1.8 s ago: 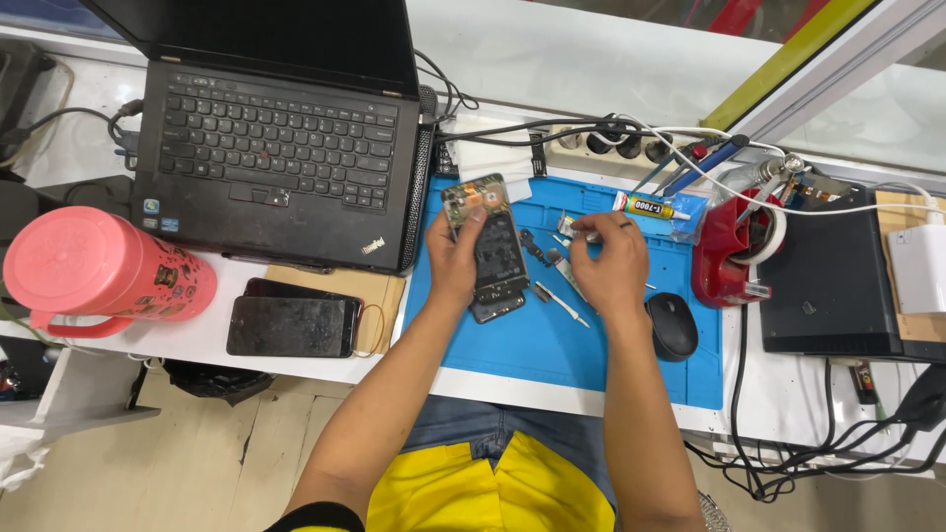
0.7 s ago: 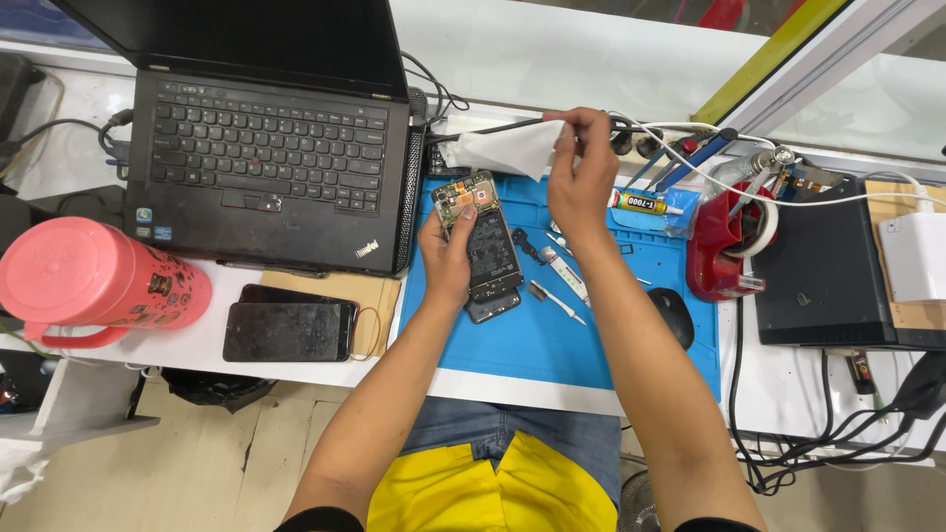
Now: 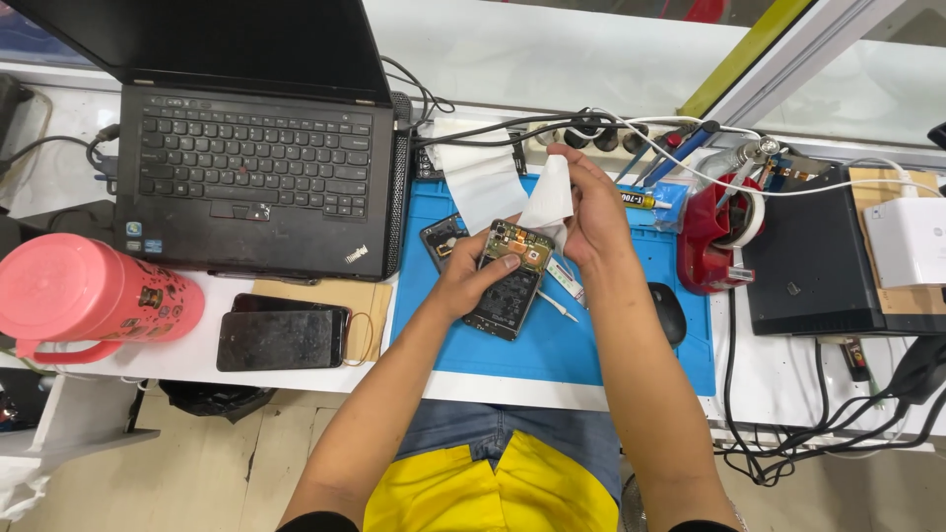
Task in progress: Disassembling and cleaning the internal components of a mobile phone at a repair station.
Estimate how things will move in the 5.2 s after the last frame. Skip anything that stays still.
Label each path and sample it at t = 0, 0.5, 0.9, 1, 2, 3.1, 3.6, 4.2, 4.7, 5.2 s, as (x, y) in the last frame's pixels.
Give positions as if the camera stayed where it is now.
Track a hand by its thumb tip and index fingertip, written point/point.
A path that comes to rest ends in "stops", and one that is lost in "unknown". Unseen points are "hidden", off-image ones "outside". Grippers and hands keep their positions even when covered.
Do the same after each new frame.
opened phone with exposed battery and board: (508, 279) (481, 255) (488, 256) (489, 257) (501, 273) (478, 271) (481, 263) (485, 260) (495, 269) (494, 262)
white cleaning tissue: (548, 197) (540, 189) (566, 195) (560, 198) (552, 205) (520, 227) (537, 222) (541, 217) (548, 223) (549, 218)
left hand: (529, 257)/(533, 256) (488, 220)/(500, 225) (492, 223)/(499, 226) (492, 224)/(499, 229) (511, 243)/(521, 248) (483, 236)/(497, 244) (489, 227)/(503, 233) (486, 228)/(494, 237) (500, 234)/(507, 243) (502, 231)/(504, 247)
right hand: (563, 167)/(554, 147) (550, 194)/(554, 187) (590, 173)/(584, 170) (574, 180)/(576, 171) (587, 195)/(569, 182) (537, 211)/(537, 190) (572, 194)/(568, 191) (542, 222)/(550, 203) (548, 214)/(534, 229) (531, 225)/(546, 219)

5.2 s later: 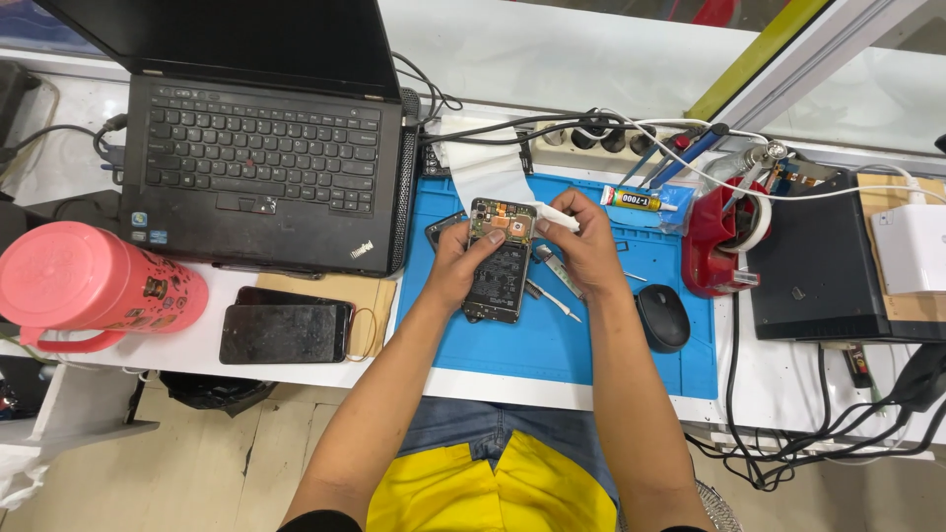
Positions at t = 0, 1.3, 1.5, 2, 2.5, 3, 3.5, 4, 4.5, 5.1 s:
white cleaning tissue: (556, 217) (536, 221) (537, 237) (536, 237) (537, 238) (536, 239) (537, 241) (535, 241) (543, 241) (531, 246)
left hand: (509, 228)/(510, 245) (491, 225)/(517, 192) (494, 225)/(522, 192) stops
right hand: (537, 224)/(552, 218) (546, 224)/(535, 195) (526, 222)/(524, 210) (524, 220)/(524, 214) (522, 221)/(522, 215) (522, 221)/(520, 217) (522, 223)/(519, 219) (520, 224)/(518, 219) (526, 225)/(524, 220) (520, 229)/(511, 225)

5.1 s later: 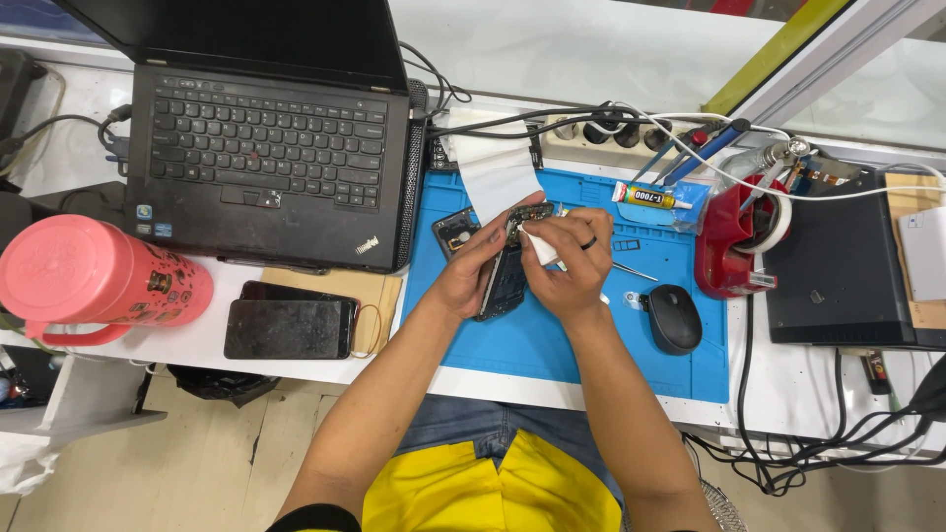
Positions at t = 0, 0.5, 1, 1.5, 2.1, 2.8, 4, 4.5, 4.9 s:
white cleaning tissue: (540, 245) (536, 244) (555, 238) (562, 241) (556, 231) (558, 219) (531, 238) (526, 236) (521, 240)
right hand: (528, 228)/(519, 224) (526, 227)/(517, 224) (548, 225)/(544, 220) (555, 243)/(550, 227) (559, 245)/(552, 215) (568, 219)/(572, 222) (529, 228)/(518, 231) (537, 233)/(520, 229) (538, 237)/(512, 232)

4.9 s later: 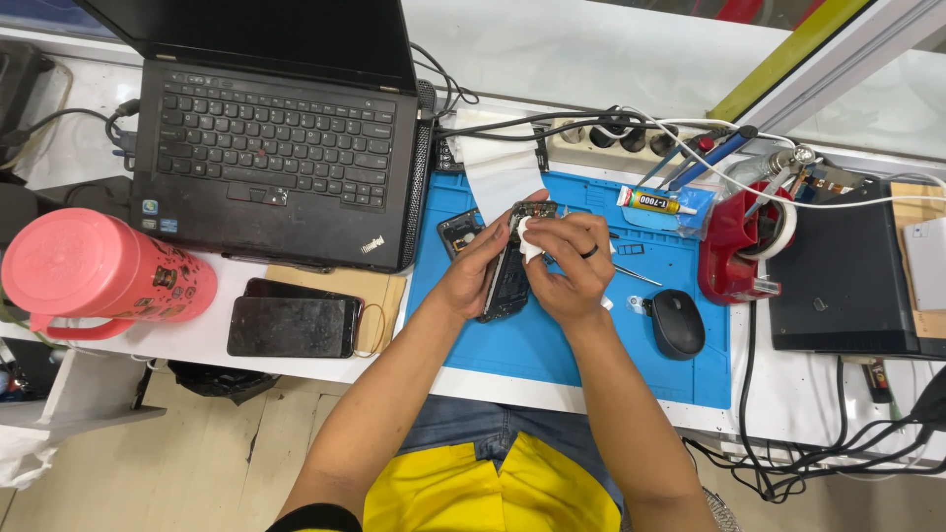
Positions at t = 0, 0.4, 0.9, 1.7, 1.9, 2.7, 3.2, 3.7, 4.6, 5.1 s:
opened phone with exposed battery and board: (510, 263) (510, 263) (510, 262) (512, 263) (514, 263) (514, 263) (517, 259) (490, 235) (512, 250) (517, 253)
white cleaning tissue: (529, 241) (529, 242) (536, 238) (537, 238) (538, 238) (539, 239) (603, 207) (595, 189) hidden hidden
left hand: (509, 222)/(542, 192) (506, 224)/(541, 194) (507, 225)/(540, 195) (510, 226)/(546, 196) (512, 228)/(546, 197) (513, 228)/(547, 198) (494, 211)/(546, 189) (469, 214)/(499, 184) (515, 251)/(532, 184) (521, 250)/(535, 188)
right hand: (545, 238)/(520, 233) (546, 241)/(523, 238) (545, 234)/(527, 239) (553, 233)/(531, 234) (553, 233)/(529, 236) (555, 232)/(531, 239) (595, 207)/(605, 199) (590, 193)/(595, 183) (574, 181)/(560, 176) (549, 214)/(554, 195)

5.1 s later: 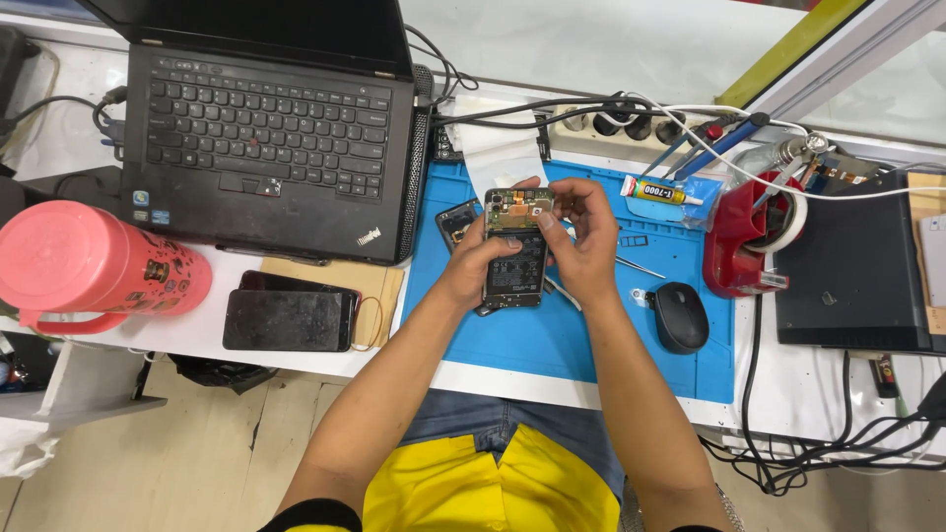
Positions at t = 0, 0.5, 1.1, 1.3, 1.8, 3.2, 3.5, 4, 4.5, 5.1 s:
opened phone with exposed battery and board: (516, 247) (484, 217) (494, 191) (489, 189) (468, 176) (529, 238) (524, 277) (523, 282) (523, 280) (513, 293)
small white-handled brush: (565, 294) (565, 294) (565, 294) (565, 294) (509, 259) (668, 242) hidden hidden hidden hidden
left hand: (520, 245)/(535, 180) (484, 210)/(474, 150) (501, 213)/(501, 172) (498, 212)/(496, 169) (474, 200)/(466, 158) (527, 266)/(523, 214) (516, 305)/(511, 245) (506, 306)/(492, 244) (509, 312)/(495, 249) (498, 331)/(480, 260)
right hand: (548, 206)/(554, 187) (523, 225)/(534, 206) (531, 216)/(534, 214) (540, 211)/(542, 205) (517, 275)/(524, 276) (684, 237)/(682, 225) (706, 191)/(705, 182) (659, 199)/(651, 194) (617, 227)/(609, 219) (542, 243)/(545, 235)

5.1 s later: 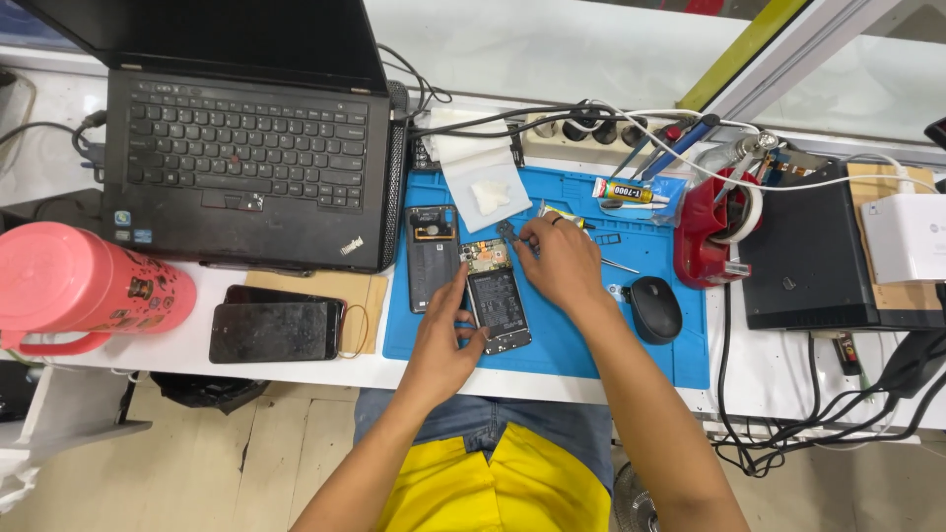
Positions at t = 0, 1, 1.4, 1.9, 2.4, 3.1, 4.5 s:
opened phone with exposed battery and board: (495, 296) (506, 290) (506, 290) (506, 290) (506, 290) (506, 290) (514, 280)
small dark phone bracket: (507, 232) (612, 205) stops
red-capped precision screwdriver: (655, 154) (655, 154) (655, 154) (655, 154) (653, 134) (671, 152) (574, 299)
blue-handled tool: (680, 146) (680, 146) (680, 146) (680, 146) (696, 115) (687, 122) (685, 145)
left hand: (482, 332)/(462, 265) (507, 340)/(497, 271) (519, 361)/(505, 287) (478, 323)/(486, 297) (480, 322)/(486, 296) (502, 341)/(506, 299) (512, 336)/(512, 305)
right hand: (521, 247)/(524, 239) (578, 232)/(575, 226) (625, 249)/(622, 242) (652, 178)/(656, 169) (638, 162)/(650, 152) (656, 164)/(662, 156) (561, 307)/(598, 285)

